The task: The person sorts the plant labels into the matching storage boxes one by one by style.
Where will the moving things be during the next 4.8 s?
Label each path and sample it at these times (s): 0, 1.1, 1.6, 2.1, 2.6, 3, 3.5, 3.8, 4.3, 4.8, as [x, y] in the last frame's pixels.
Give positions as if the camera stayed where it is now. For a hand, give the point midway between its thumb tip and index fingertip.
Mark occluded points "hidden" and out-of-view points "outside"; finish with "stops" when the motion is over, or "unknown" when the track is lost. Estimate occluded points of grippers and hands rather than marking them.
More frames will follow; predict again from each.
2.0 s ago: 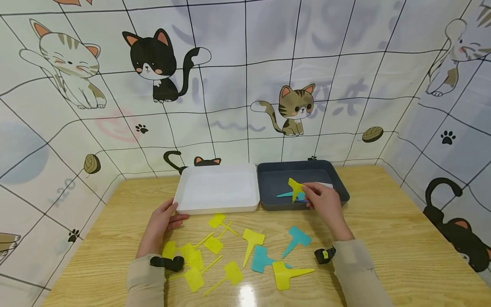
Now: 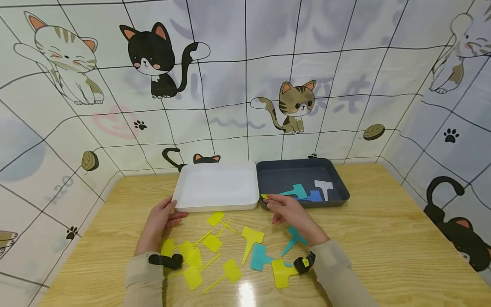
right hand: [270, 200] [269, 204] [267, 206] [267, 206] [272, 201] [277, 203] [290, 221] [295, 228] [296, 233] [298, 230]

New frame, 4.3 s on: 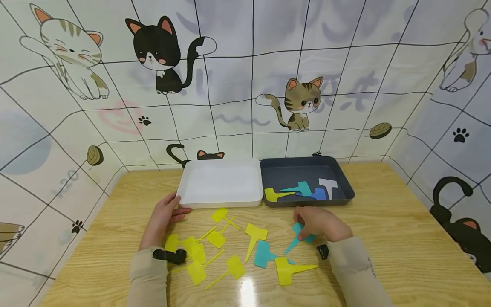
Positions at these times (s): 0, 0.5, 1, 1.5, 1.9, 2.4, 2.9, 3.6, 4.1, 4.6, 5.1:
teal T-shaped plant label: [300, 235] [302, 236] [302, 231] [303, 212] [298, 192] [287, 178] [278, 174] [277, 181] [273, 181] stops
right hand: [300, 232] [303, 229] [303, 220] [308, 205] [307, 191] [299, 176] [287, 173] [284, 181] [279, 187] [277, 189] unknown

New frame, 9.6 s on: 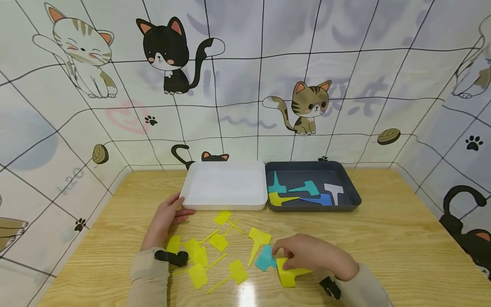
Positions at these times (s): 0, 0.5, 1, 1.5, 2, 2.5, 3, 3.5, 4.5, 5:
yellow T-shaped plant label: [290, 273] [289, 255] [295, 221] [304, 176] [304, 167] [304, 175] [305, 179] [303, 178] [298, 177] [297, 176]
right hand: [280, 264] [286, 248] [298, 215] [312, 174] [314, 168] [309, 176] [307, 182] [310, 181] [308, 180] [289, 185]

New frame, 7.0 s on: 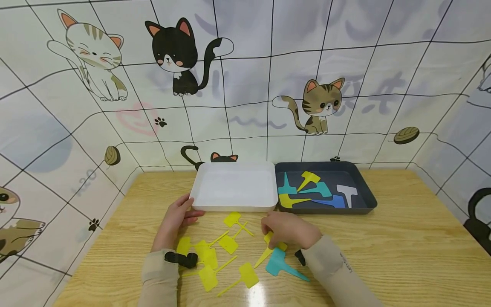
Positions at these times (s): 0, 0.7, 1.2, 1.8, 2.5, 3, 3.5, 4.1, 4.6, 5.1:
yellow T-shaped plant label: [271, 245] [273, 227] [294, 190] [325, 177] [335, 182] stops
right hand: [272, 243] [277, 219] [303, 185] [335, 175] [347, 179] [345, 183] [342, 183] [339, 175] [308, 190] [277, 230]

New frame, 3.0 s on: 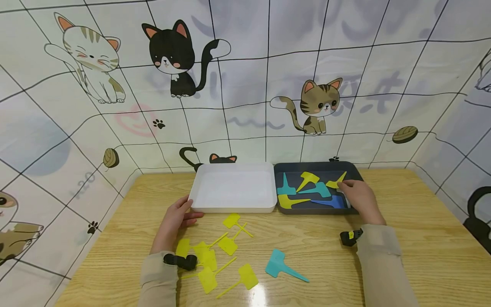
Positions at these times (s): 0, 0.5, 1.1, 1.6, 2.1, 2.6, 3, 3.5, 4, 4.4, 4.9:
teal T-shaped plant label: [280, 266] [280, 266] [280, 266] [280, 266] [280, 266] [280, 266] [276, 267] [278, 267] [280, 246] [289, 219] [312, 186]
right hand: [344, 183] [341, 183] [338, 175] [307, 190] [275, 231] [273, 255] [275, 262] [277, 259] [281, 234] [296, 211] [322, 183]

